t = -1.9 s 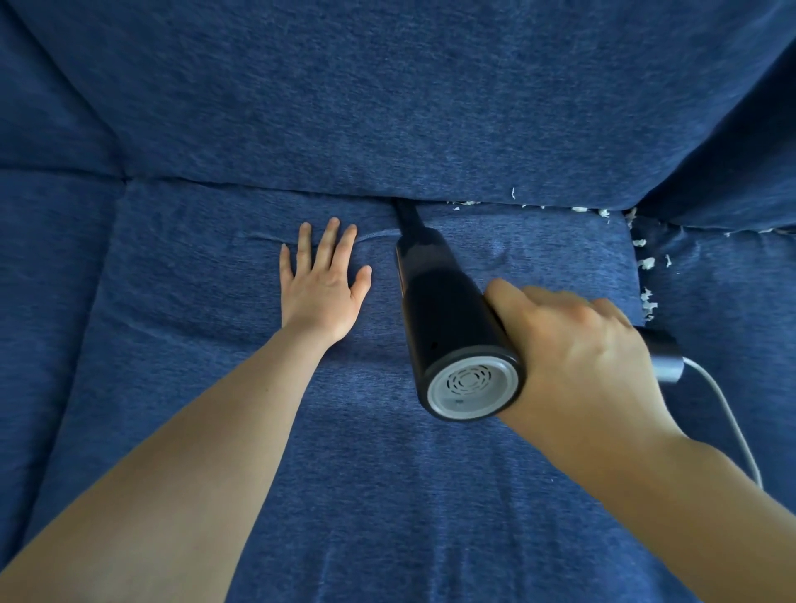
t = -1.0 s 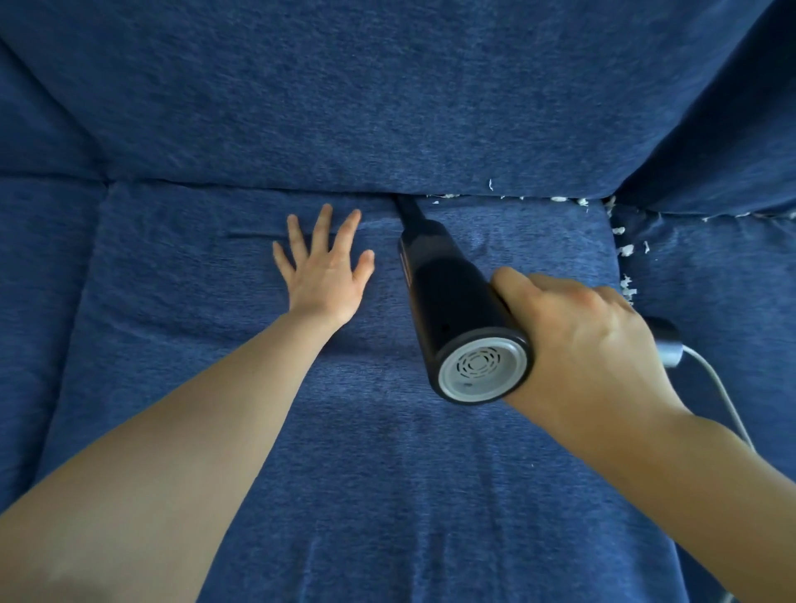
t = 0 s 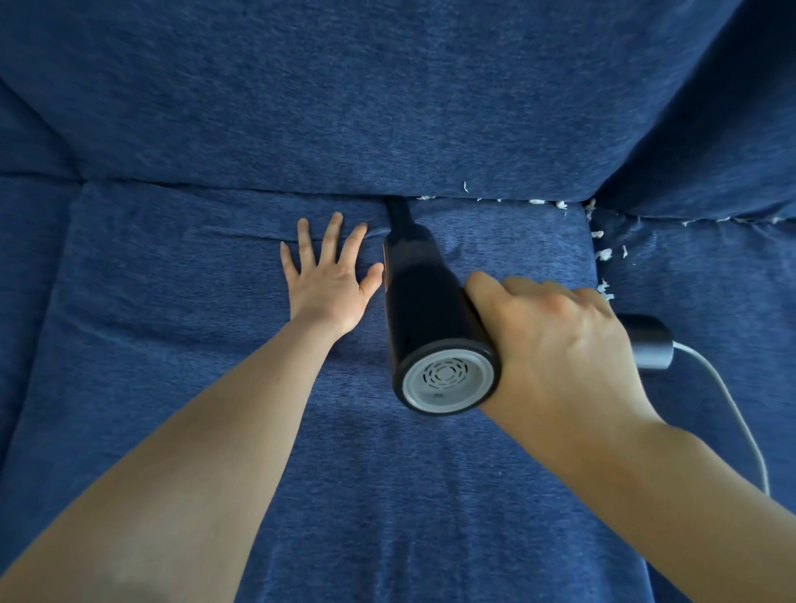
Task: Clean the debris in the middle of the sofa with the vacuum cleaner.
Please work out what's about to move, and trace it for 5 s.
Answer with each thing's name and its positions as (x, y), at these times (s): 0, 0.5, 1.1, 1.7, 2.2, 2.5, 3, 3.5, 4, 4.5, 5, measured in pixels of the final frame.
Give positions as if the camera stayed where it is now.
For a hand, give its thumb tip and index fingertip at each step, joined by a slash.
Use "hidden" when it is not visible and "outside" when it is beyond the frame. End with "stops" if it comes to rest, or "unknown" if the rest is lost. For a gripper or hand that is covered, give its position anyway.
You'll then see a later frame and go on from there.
black handheld vacuum cleaner: (435, 318) (442, 316) (472, 332) (478, 317) (569, 345) (568, 334) (556, 323) (544, 302) (569, 320) (625, 315) (656, 315)
left hand: (351, 278)/(358, 219) (373, 271)/(358, 221) (378, 263)/(359, 222) (375, 262)/(357, 223) (422, 267)/(407, 224) (422, 267)/(407, 225) (423, 268)/(406, 225) (424, 269)/(407, 227) (424, 269)/(407, 227) (422, 267)/(405, 228) (507, 275)/(486, 223)
right hand: (474, 350)/(485, 326) (493, 356)/(498, 327) (535, 390)/(535, 356) (531, 346)/(534, 321) (637, 405)/(656, 371) (632, 386)/(650, 360) (610, 368)/(626, 341) (591, 334)/(600, 312) (615, 352)/(627, 327) (671, 353)/(692, 328) (681, 339)/(708, 322)

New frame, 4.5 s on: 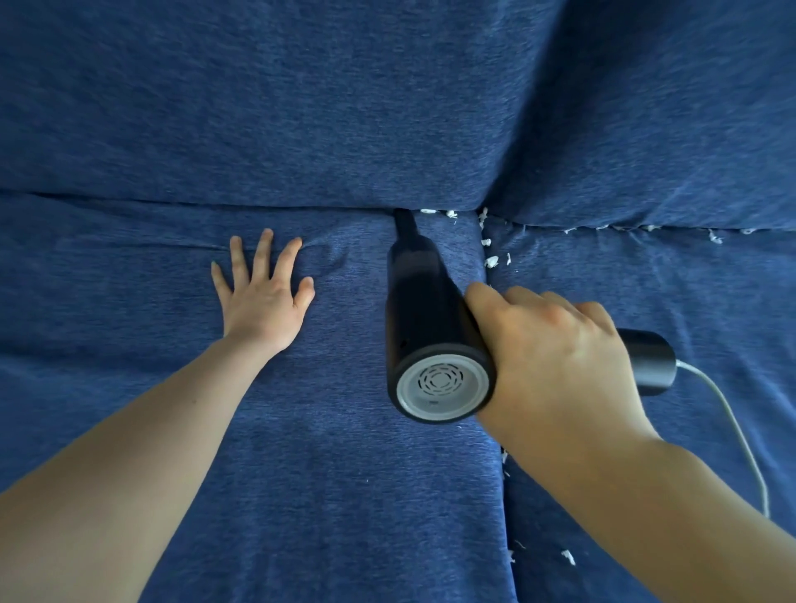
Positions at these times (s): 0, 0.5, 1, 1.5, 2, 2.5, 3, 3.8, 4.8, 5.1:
black handheld vacuum cleaner: (434, 324) (459, 324) (472, 327) (499, 325) (507, 322) (499, 312) (528, 311) (558, 307) (656, 219) (651, 193)
left hand: (306, 277)/(292, 238) (383, 284)/(369, 232) (387, 281)/(365, 237) (384, 281)/(364, 238) (385, 281)/(363, 239) (408, 282)/(373, 241) (409, 284)/(393, 243) (436, 335)/(438, 267) (457, 316)/(436, 269) (456, 317)/(435, 271)
right hand: (481, 361)/(481, 337) (487, 346)/(496, 330) (510, 366)/(519, 341) (538, 359)/(549, 339) (544, 351)/(558, 332) (536, 343)/(551, 318) (566, 337)/(578, 312) (584, 339)/(612, 331) (607, 211)/(619, 234) (605, 185)/(616, 234)

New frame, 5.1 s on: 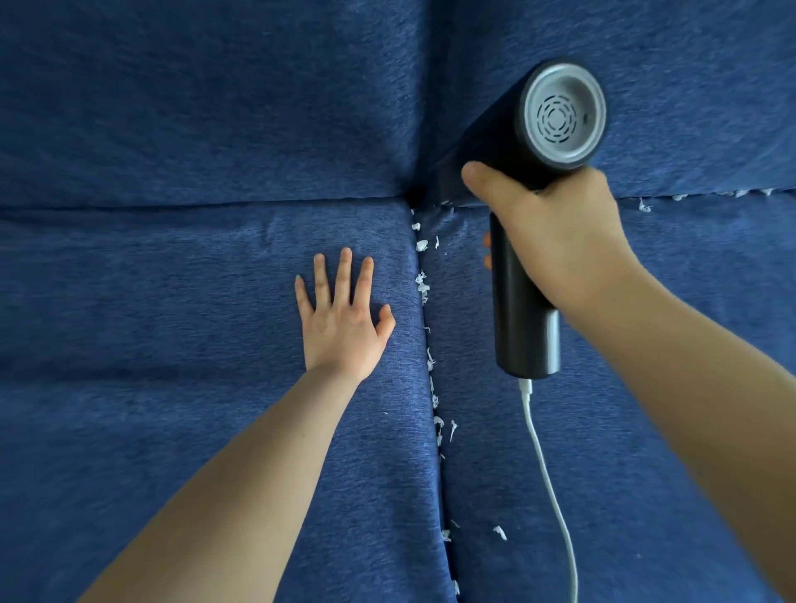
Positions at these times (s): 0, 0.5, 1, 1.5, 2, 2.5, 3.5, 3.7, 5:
black handheld vacuum cleaner: (510, 162) (518, 188) (562, 187) (578, 167) (579, 186) (540, 196) (551, 186) (562, 180) (509, 181)
right hand: (461, 156)/(489, 206) (466, 190)/(502, 252) (508, 191)/(538, 263) (520, 167)/(545, 238) (526, 187)/(559, 249) (492, 192)/(522, 261) (501, 178)/(521, 248) (508, 177)/(528, 247) (456, 170)/(489, 225)

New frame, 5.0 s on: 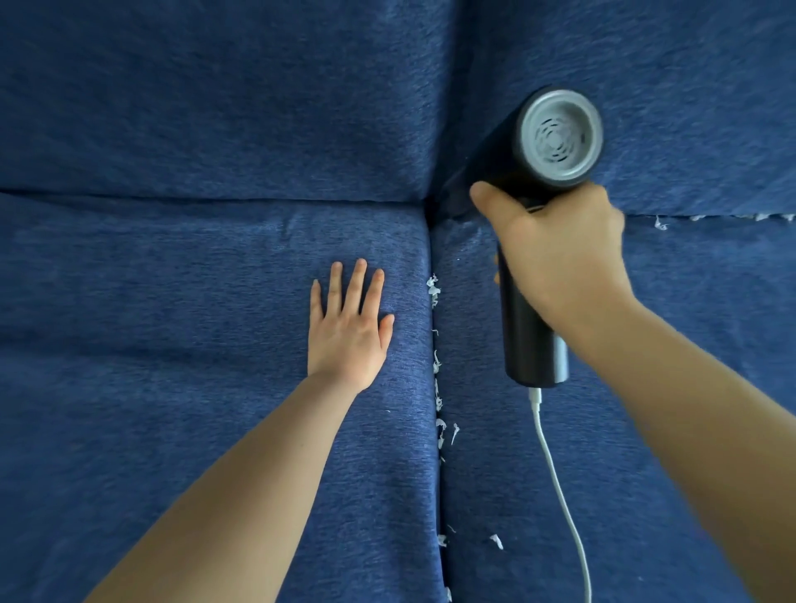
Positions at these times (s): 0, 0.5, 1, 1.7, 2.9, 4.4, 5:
black handheld vacuum cleaner: (520, 184) hidden hidden (613, 270) (606, 367) (633, 511) (642, 565)

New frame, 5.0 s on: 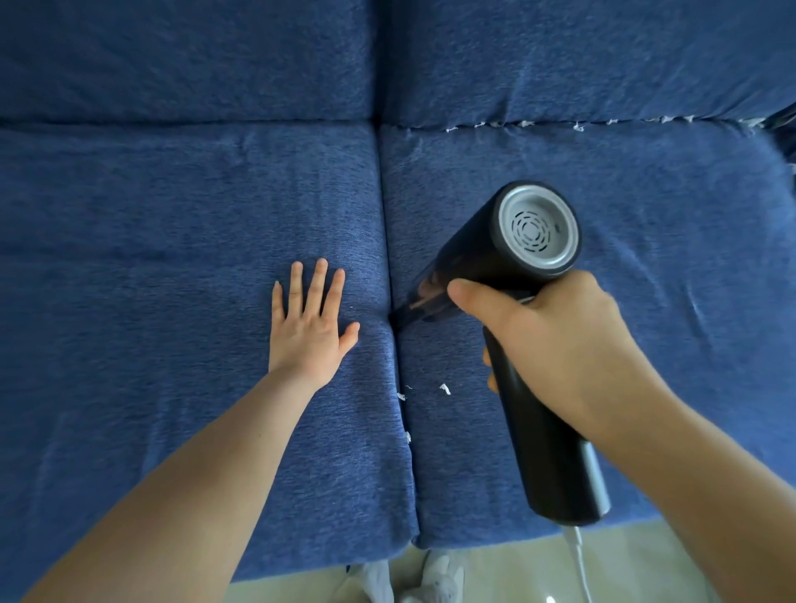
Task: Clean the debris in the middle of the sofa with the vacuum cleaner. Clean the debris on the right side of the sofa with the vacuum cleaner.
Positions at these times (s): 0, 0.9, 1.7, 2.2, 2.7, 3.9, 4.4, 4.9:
black handheld vacuum cleaner: (500, 272) (504, 269) (522, 312) (517, 355) (544, 387) (768, 429) (739, 246) (644, 58)
left hand: (355, 321)/(333, 270) (353, 338)/(327, 283) (358, 363)/(332, 308) (361, 373)/(335, 317) (377, 413)/(342, 336) (374, 411)/(344, 342) (394, 339)/(377, 287) (442, 246)/(420, 202)
right hand: (438, 283)/(481, 329) (435, 285)/(466, 325) (456, 338)/(496, 369) (455, 380)/(502, 409) (475, 424)/(522, 438) (679, 451)/(713, 493) (685, 268)/(708, 336) (612, 56)/(621, 122)

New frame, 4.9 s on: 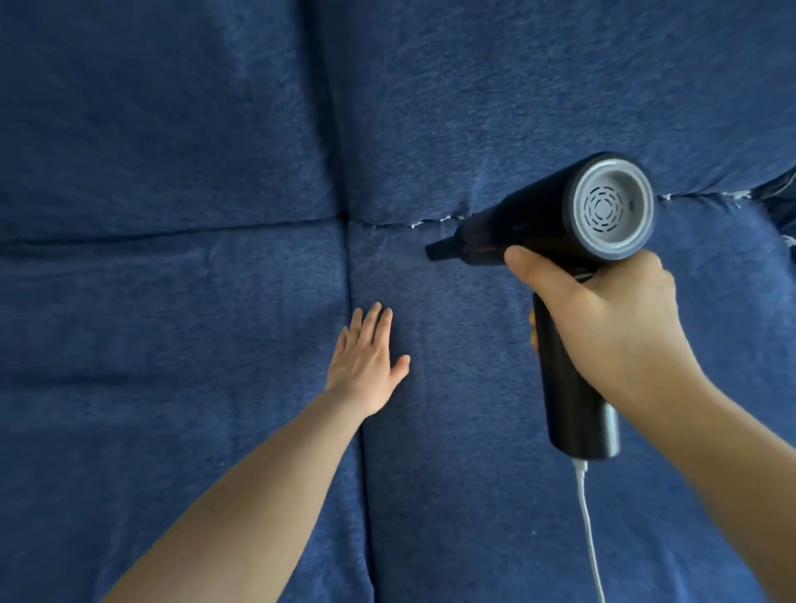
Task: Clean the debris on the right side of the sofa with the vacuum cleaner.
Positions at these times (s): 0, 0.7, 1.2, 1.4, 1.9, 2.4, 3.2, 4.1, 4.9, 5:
black handheld vacuum cleaner: (555, 244) (570, 238) (624, 258) (642, 267) (674, 277) (665, 278) (710, 292) (759, 288) (793, 248) outside
left hand: (406, 351)/(383, 304) (453, 317)/(417, 258) (452, 318)/(416, 260) (453, 318)/(416, 260) (464, 290)/(438, 249) (471, 286)/(449, 250) (491, 280)/(479, 242) (536, 270)/(528, 236) (544, 286)/(527, 253) (541, 286)/(526, 254)
right hand: (517, 246)/(542, 296) (538, 232)/(535, 276) (592, 250)/(580, 289) (612, 259)/(592, 295) (645, 266)/(628, 297) (635, 264)/(624, 295) (679, 273)/(671, 298) (730, 271)/(716, 296) (766, 233)/(759, 264) (774, 234)/(774, 259)

